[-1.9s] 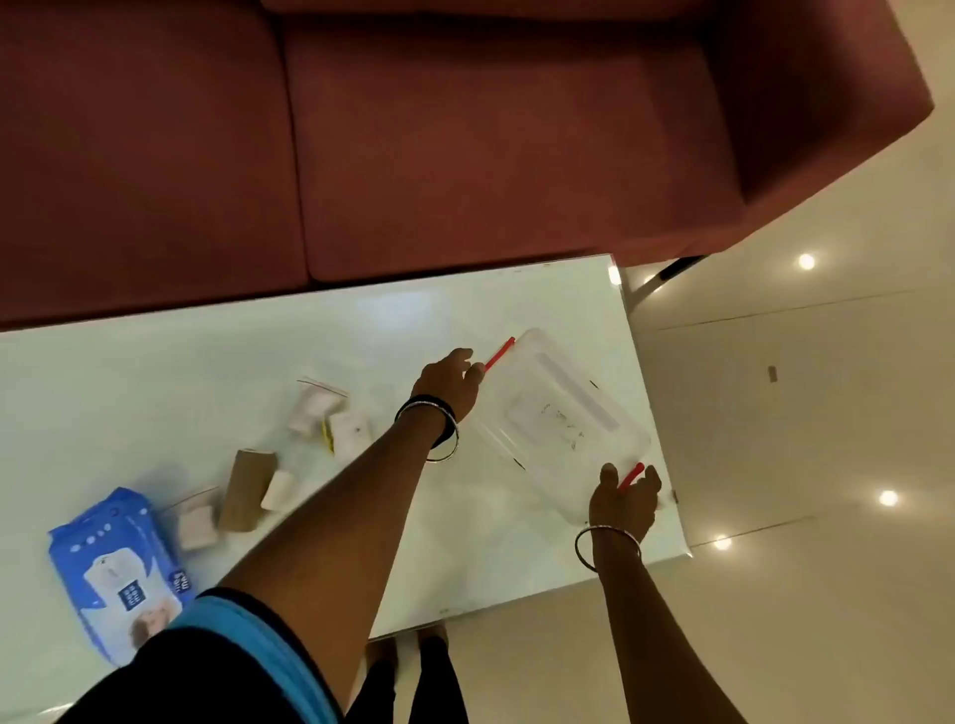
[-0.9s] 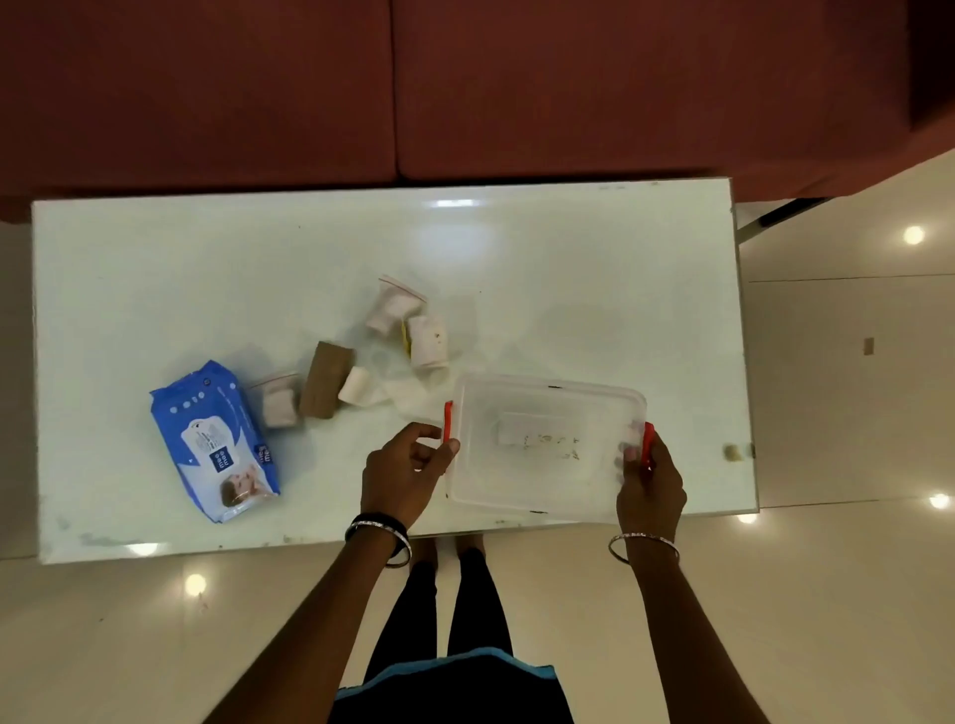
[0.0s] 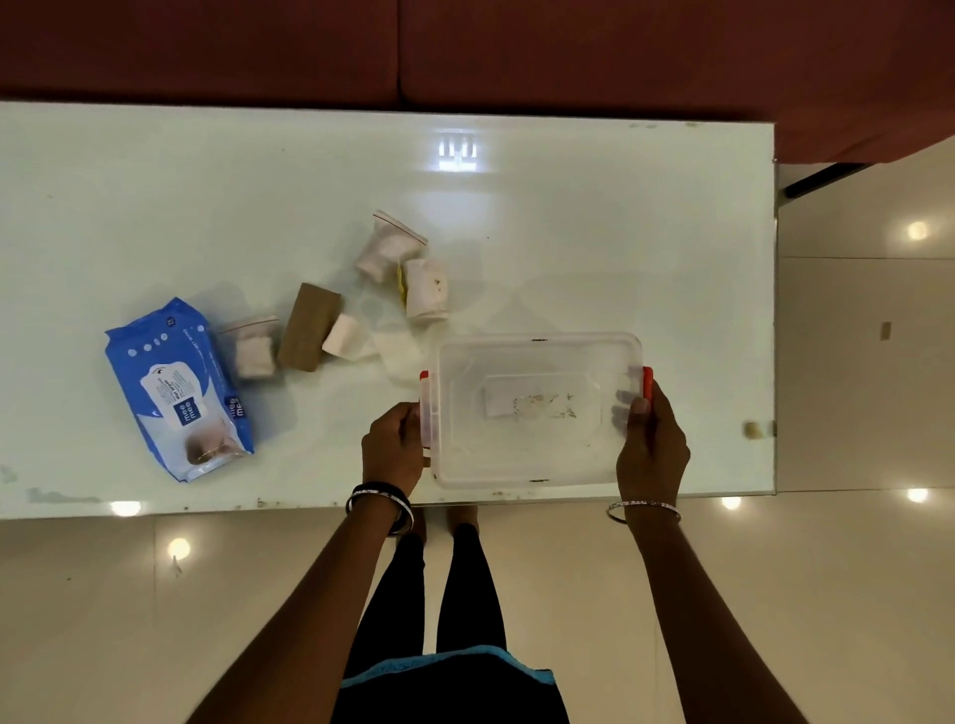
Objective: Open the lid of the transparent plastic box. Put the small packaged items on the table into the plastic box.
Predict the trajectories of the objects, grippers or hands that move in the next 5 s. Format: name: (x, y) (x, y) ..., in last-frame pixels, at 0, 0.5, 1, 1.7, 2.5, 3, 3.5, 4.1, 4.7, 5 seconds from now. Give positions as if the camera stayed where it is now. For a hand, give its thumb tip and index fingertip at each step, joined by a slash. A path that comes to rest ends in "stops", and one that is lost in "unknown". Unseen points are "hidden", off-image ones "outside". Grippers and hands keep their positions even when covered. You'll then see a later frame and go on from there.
clear plastic lid: (537, 408) (538, 407) (531, 402) (534, 404) (610, 359) (756, 298) (672, 292) (657, 288) stops
white packet with yellow edge: (424, 288) (424, 288) (424, 288) (424, 288) (424, 288) (424, 288) (424, 288) (424, 288) (419, 285) (433, 257)
left hand: (409, 414)/(425, 418) (414, 416)/(432, 421) (422, 412)/(439, 421) (426, 406)/(437, 423) (418, 414)/(432, 427) (416, 412)/(433, 421) (400, 409)/(418, 396) (360, 385)/(373, 384) (329, 271)/(342, 271) (381, 247)/(354, 238)
right hand: (648, 398)/(649, 371) (651, 390)/(629, 401) (458, 408)/(465, 367) (420, 434)/(428, 384) (623, 425)/(602, 373) outside (673, 398)/(676, 379) (603, 307)/(600, 280) (411, 289)/(448, 283) (426, 259)/(458, 253)

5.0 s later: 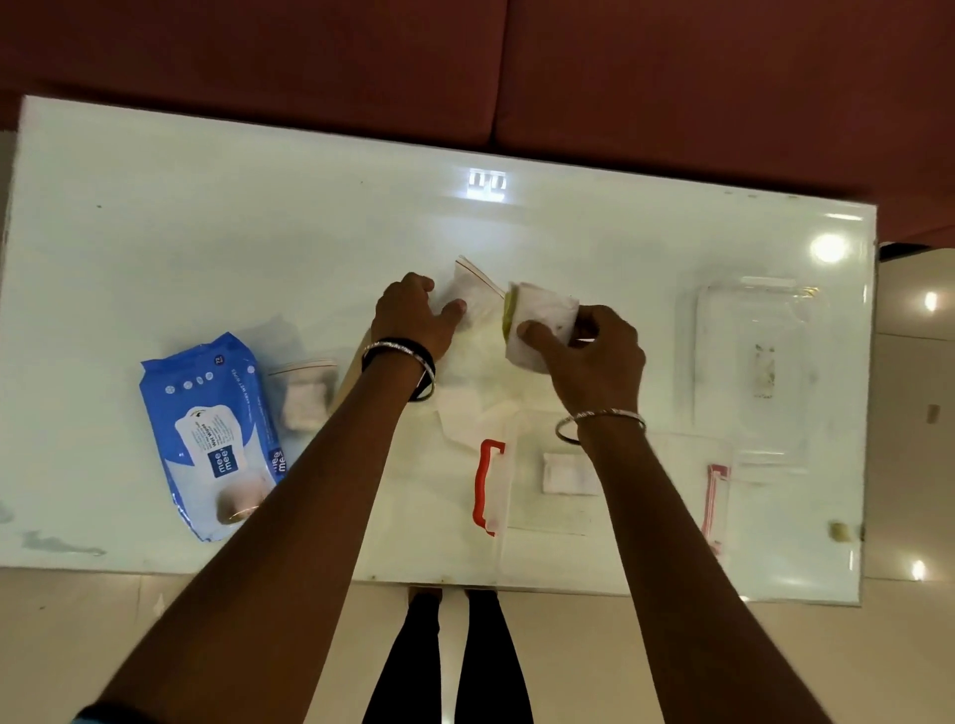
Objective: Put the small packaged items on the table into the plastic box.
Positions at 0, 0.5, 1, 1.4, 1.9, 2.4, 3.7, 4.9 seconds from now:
white packet with yellow edge: (539, 325) (583, 474) (537, 446) (538, 456) stops
small zip bag of white cotton: (470, 294) (468, 293) (480, 457) (494, 464) (542, 504) (580, 456) hidden (580, 459)
small zip bag of white gauze: (304, 399) (304, 399) (304, 399) (304, 399) (304, 399) (304, 399) (304, 399) (359, 405)
brown paper-wrapped roll: (372, 380) (372, 380) (372, 380) (372, 380) (372, 380) (372, 380) (383, 365) (238, 492)
left hand: (462, 299)/(428, 283) (491, 308)/(468, 317) (485, 464)/(494, 460) (509, 479)/(498, 467) (540, 494)/(524, 492) (510, 502)/(491, 486) (393, 365)/(364, 349) (240, 462)/(228, 441)
right hand: (524, 324)/(556, 318) (568, 478)/(595, 463) (523, 441)/(539, 447) (565, 453)/(584, 454) (564, 538)/(566, 503) (584, 470)/(596, 460) (482, 425)/(474, 413) (318, 424)/(361, 405)

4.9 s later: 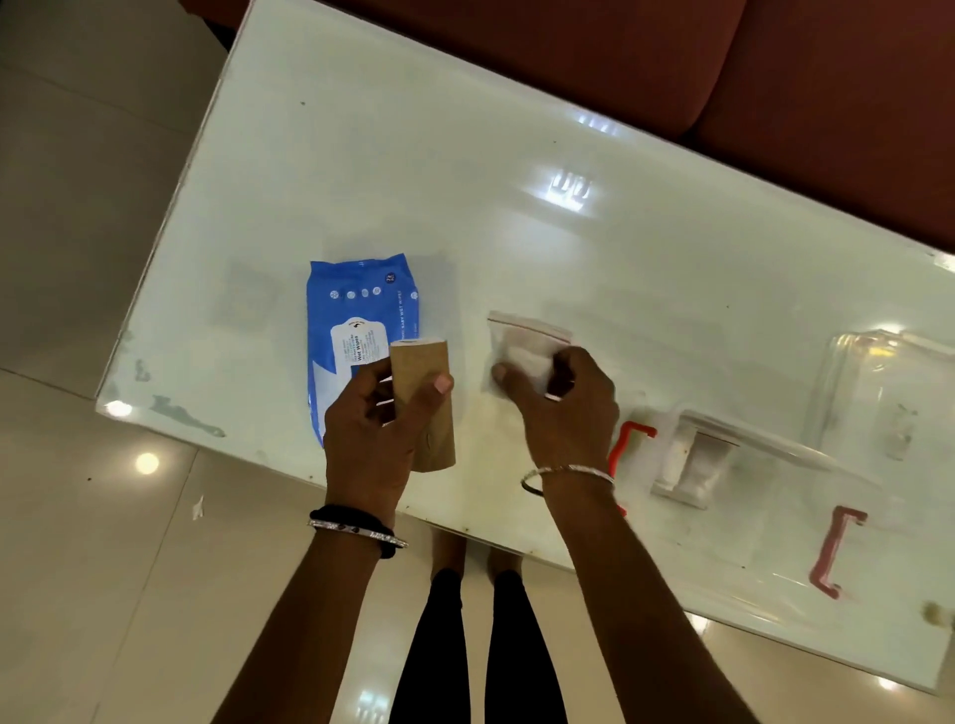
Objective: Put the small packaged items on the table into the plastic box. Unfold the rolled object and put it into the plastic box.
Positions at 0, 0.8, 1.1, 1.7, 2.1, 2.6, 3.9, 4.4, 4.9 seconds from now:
small zip bag of white gauze: (527, 355) (745, 487) (759, 485) (771, 491) stops
brown paper-wrapped roll: (424, 405) (665, 457) (703, 477) (737, 541) (665, 516) stops
white gauze bandage roll: (565, 362) (565, 362) (565, 362) (565, 362) (565, 362) (565, 362) (603, 419) (684, 398) (755, 304)
left hand: (438, 375)/(409, 355) (698, 446)/(655, 411) (733, 468)/(671, 420) (684, 506)/(673, 465) (642, 510)/(651, 464) (610, 428)/(601, 424) (611, 403)/(603, 373) (684, 450)/(682, 392) (651, 527)/(629, 497)
right hand: (495, 362)/(533, 355) (743, 487)/(767, 488) (777, 483)/(809, 486) (746, 547)/(769, 538) (679, 506)/(691, 542) (736, 504)/(742, 511) (600, 441)/(628, 406) (717, 430)/(713, 392) (780, 335)/(777, 310)

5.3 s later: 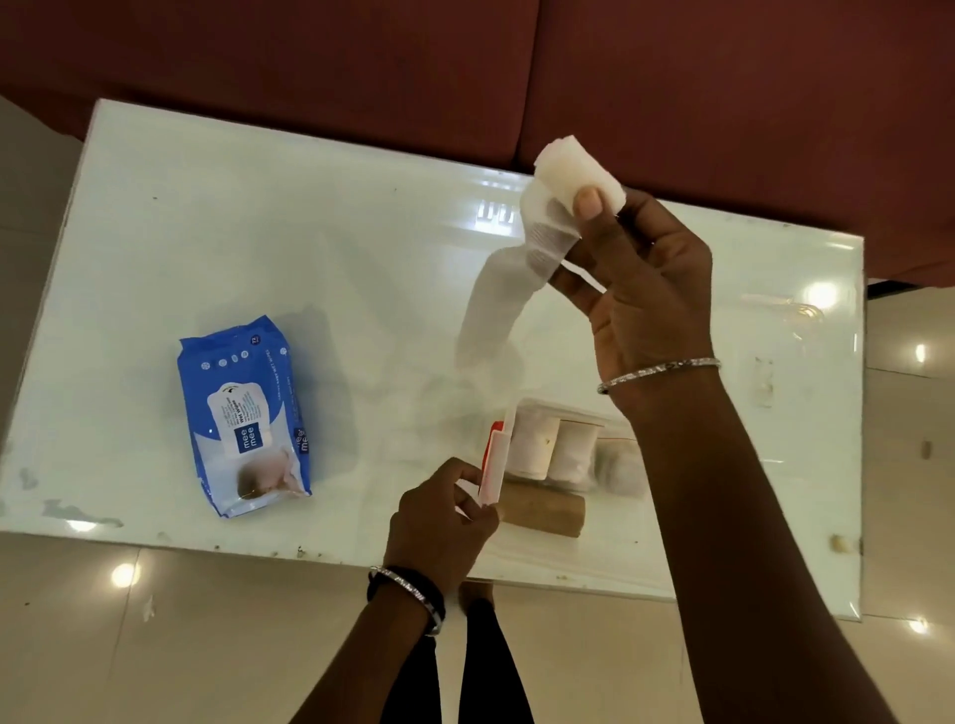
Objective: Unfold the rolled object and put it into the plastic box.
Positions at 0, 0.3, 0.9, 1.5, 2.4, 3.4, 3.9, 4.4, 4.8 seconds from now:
white gauze bandage roll: (579, 178) (542, 302) (499, 417) (489, 436) (458, 468) (458, 465) (477, 468) (639, 517) (611, 512)
left hand: (502, 503)/(486, 483) (419, 347)/(429, 339) (494, 426)/(498, 379) (477, 440)/(488, 413) (446, 491)/(458, 435) (448, 468)/(458, 438) (465, 484)/(472, 446) (503, 494)/(488, 467) (505, 493)/(485, 482)
right hand: (585, 204)/(576, 194) (554, 316)/(547, 286) (536, 414)/(511, 391) (531, 447)/(519, 413) (486, 463)/(475, 437) (486, 459)/(475, 425) (503, 458)/(489, 437) (616, 535)/(644, 499) (597, 516)/(621, 515)

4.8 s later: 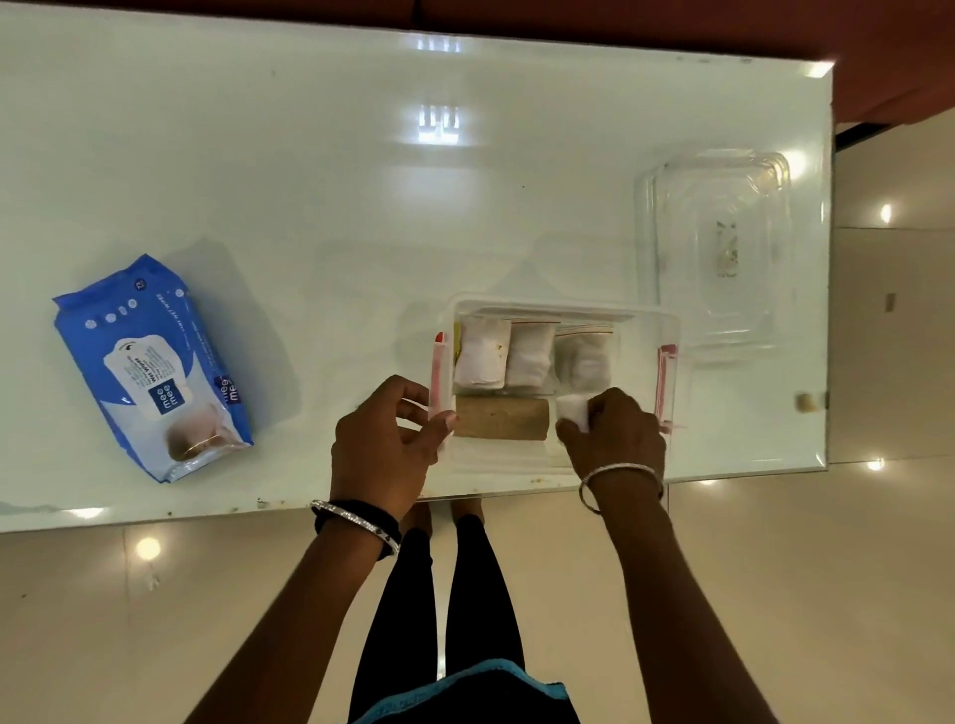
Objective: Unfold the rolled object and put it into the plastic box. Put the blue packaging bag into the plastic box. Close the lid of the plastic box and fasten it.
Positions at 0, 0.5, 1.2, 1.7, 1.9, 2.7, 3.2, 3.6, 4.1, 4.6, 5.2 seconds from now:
blue pack of baby wipes: (152, 369) (152, 369) (152, 369) (162, 382) (170, 403) (478, 368) (557, 381) (545, 377) stops
left hand: (455, 410)/(433, 403) (431, 403)/(419, 414) (180, 465)/(160, 489) (171, 446)/(189, 439) (160, 461)/(164, 446) (329, 366)/(364, 389) (463, 356)/(458, 364) (474, 387)/(461, 379) (448, 404)/(451, 368) (488, 332)/(481, 328) (681, 161)/(677, 135)
right hand: (562, 418)/(587, 413) (572, 405)/(595, 405) (187, 320)/(183, 295) (130, 310)/(158, 280) (170, 333)/(197, 332) (574, 369)/(567, 386) (643, 378)/(643, 379) (628, 388)/(632, 390) (601, 406)/(615, 371) (635, 359)/(633, 348) (730, 342)/(750, 360)

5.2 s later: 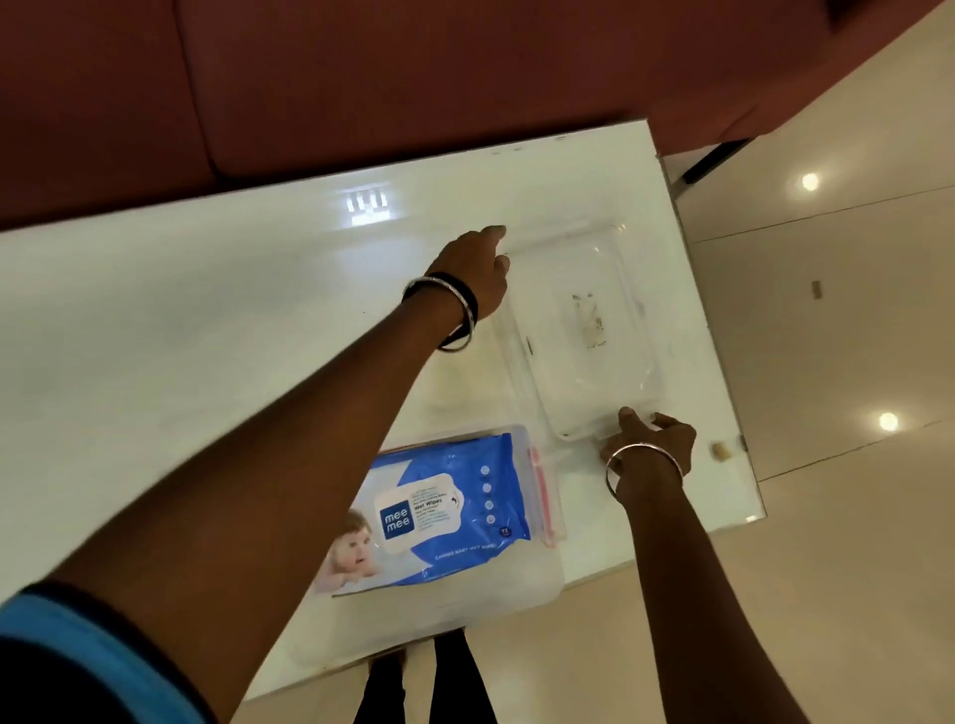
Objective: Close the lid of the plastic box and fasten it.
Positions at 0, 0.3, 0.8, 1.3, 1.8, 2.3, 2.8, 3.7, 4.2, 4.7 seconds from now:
clear plastic box with red latches: (436, 543) (436, 543) (436, 543) (436, 543) (436, 543) (436, 543) (428, 527) (352, 451) (347, 454) (315, 462)
clear plastic lid: (583, 325) (581, 331) (494, 369) (419, 517) (428, 525) (427, 527) (432, 521) (357, 442) (353, 445) (317, 451)
blue pack of baby wipes: (422, 511) (422, 511) (422, 511) (422, 511) (422, 511) (422, 511) (418, 509) (349, 443) (343, 446) (313, 451)
left hand: (502, 256)/(498, 227) (524, 243)/(515, 227) (328, 294)/(348, 309) (240, 518)/(218, 439) (253, 543)/(240, 483) (260, 544)/(261, 532) (275, 553)/(262, 523) (194, 488)/(192, 489) (179, 497)/(155, 494) (132, 509)/(109, 503)
right hand: (620, 409)/(648, 420) (634, 421)/(654, 416) (626, 422)/(652, 412) (553, 500)/(568, 450) (540, 502)/(564, 453) (532, 513)/(560, 458) (530, 502)/(549, 458) (453, 432)/(456, 401) (452, 432)/(454, 396) (434, 414)/(455, 378)

